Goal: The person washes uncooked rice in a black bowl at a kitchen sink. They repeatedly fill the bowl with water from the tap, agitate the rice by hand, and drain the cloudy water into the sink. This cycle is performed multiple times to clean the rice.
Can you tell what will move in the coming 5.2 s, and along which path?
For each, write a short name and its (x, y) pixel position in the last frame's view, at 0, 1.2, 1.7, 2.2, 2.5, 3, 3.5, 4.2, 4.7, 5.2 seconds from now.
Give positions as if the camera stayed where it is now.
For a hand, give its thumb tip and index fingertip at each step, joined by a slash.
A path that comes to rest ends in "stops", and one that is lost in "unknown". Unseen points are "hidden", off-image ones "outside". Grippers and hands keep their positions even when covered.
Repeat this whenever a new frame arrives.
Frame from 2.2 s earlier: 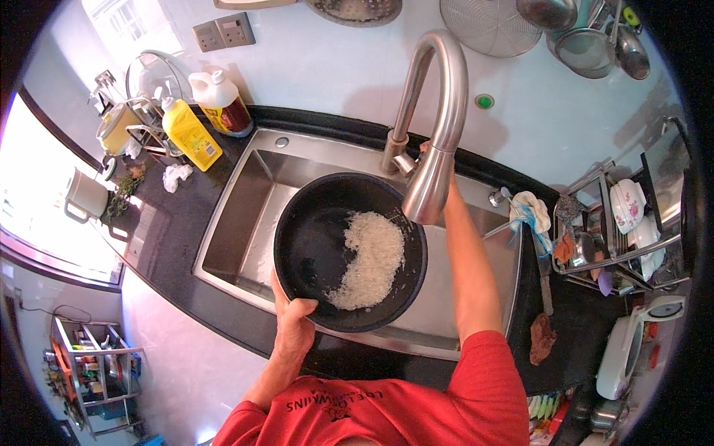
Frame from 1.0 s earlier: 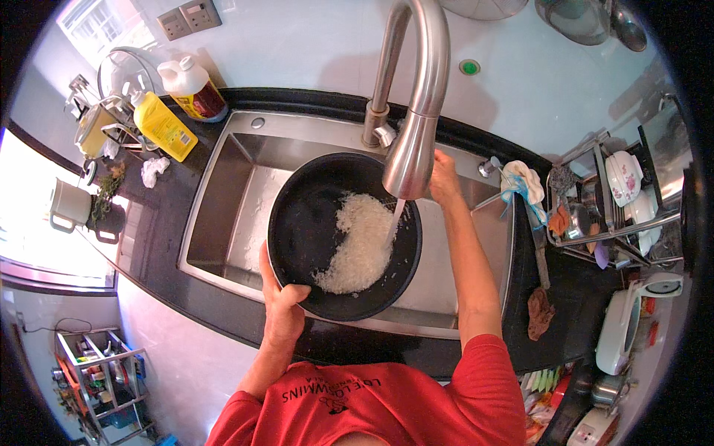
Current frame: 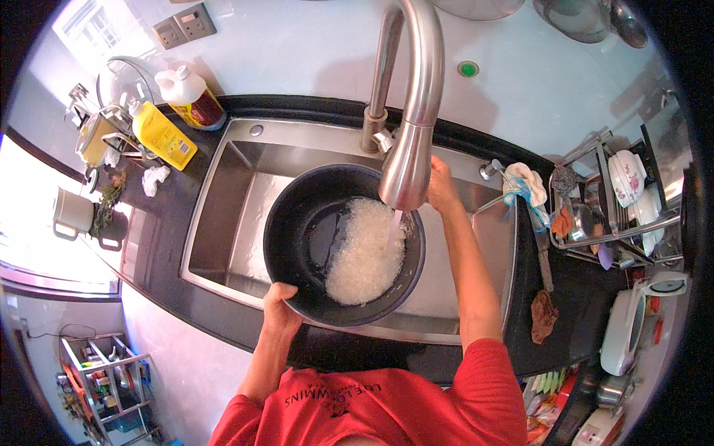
black bowl of rice: (344, 244) (359, 239) (360, 243) (355, 245) (356, 248) (360, 255) (352, 255) stops
left hand: (294, 290)/(307, 258) (306, 278)/(320, 252) (307, 281)/(320, 254) (303, 284)/(314, 254) (309, 287)/(318, 259) (312, 294)/(319, 262) (305, 294)/(316, 268) (301, 300)/(311, 269) stops
right hand: (415, 160)/(413, 156) (410, 154)/(411, 145) (409, 131)/(404, 131) (421, 141)/(418, 135) (412, 275)/(418, 262) (370, 303)/(383, 298) (381, 291)/(367, 275) (359, 250)/(347, 232) (364, 254)/(354, 235) (340, 242)/(333, 225)

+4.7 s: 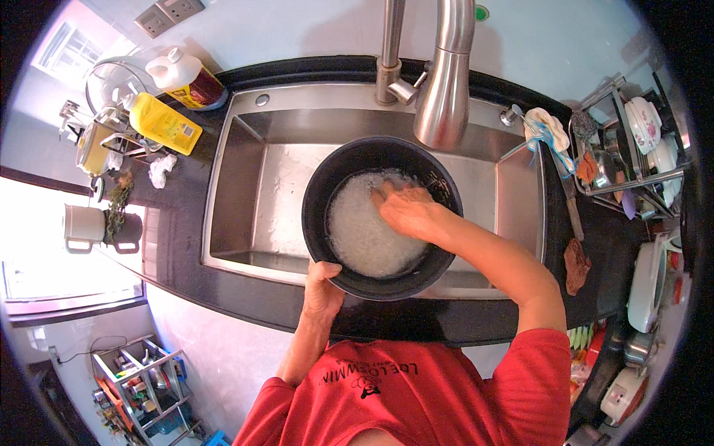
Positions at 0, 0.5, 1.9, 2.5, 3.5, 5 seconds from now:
black bowl of rice: (382, 219) (384, 218) (381, 215) (379, 216) (377, 208) (395, 199)
left hand: (334, 268)/(336, 233) (334, 268)/(340, 230) (330, 266)/(341, 237) (332, 267)/(338, 231) (330, 259)/(338, 223) (350, 258)/(355, 224)
right hand: (393, 211)/(380, 192) (367, 201)/(357, 184) (364, 273)/(359, 271) (391, 251)/(376, 237) (399, 213)/(376, 196) (411, 63)/(409, 75)

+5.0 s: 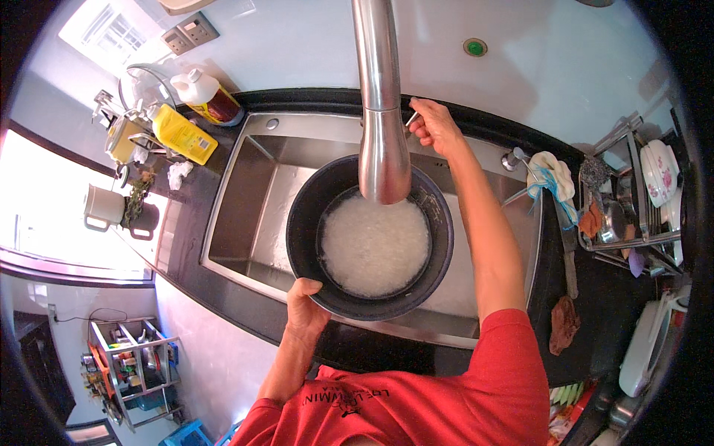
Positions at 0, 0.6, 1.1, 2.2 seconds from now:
black bowl of rice: (369, 237) (371, 237) (365, 249) (433, 338)
left hand: (316, 286)/(330, 255) (317, 288)/(331, 255) (313, 292)/(327, 259) (358, 360)/(389, 324)
right hand: (410, 100)/(409, 112) (408, 103)/(409, 119) (446, 168)/(443, 174) (546, 315)/(560, 308)

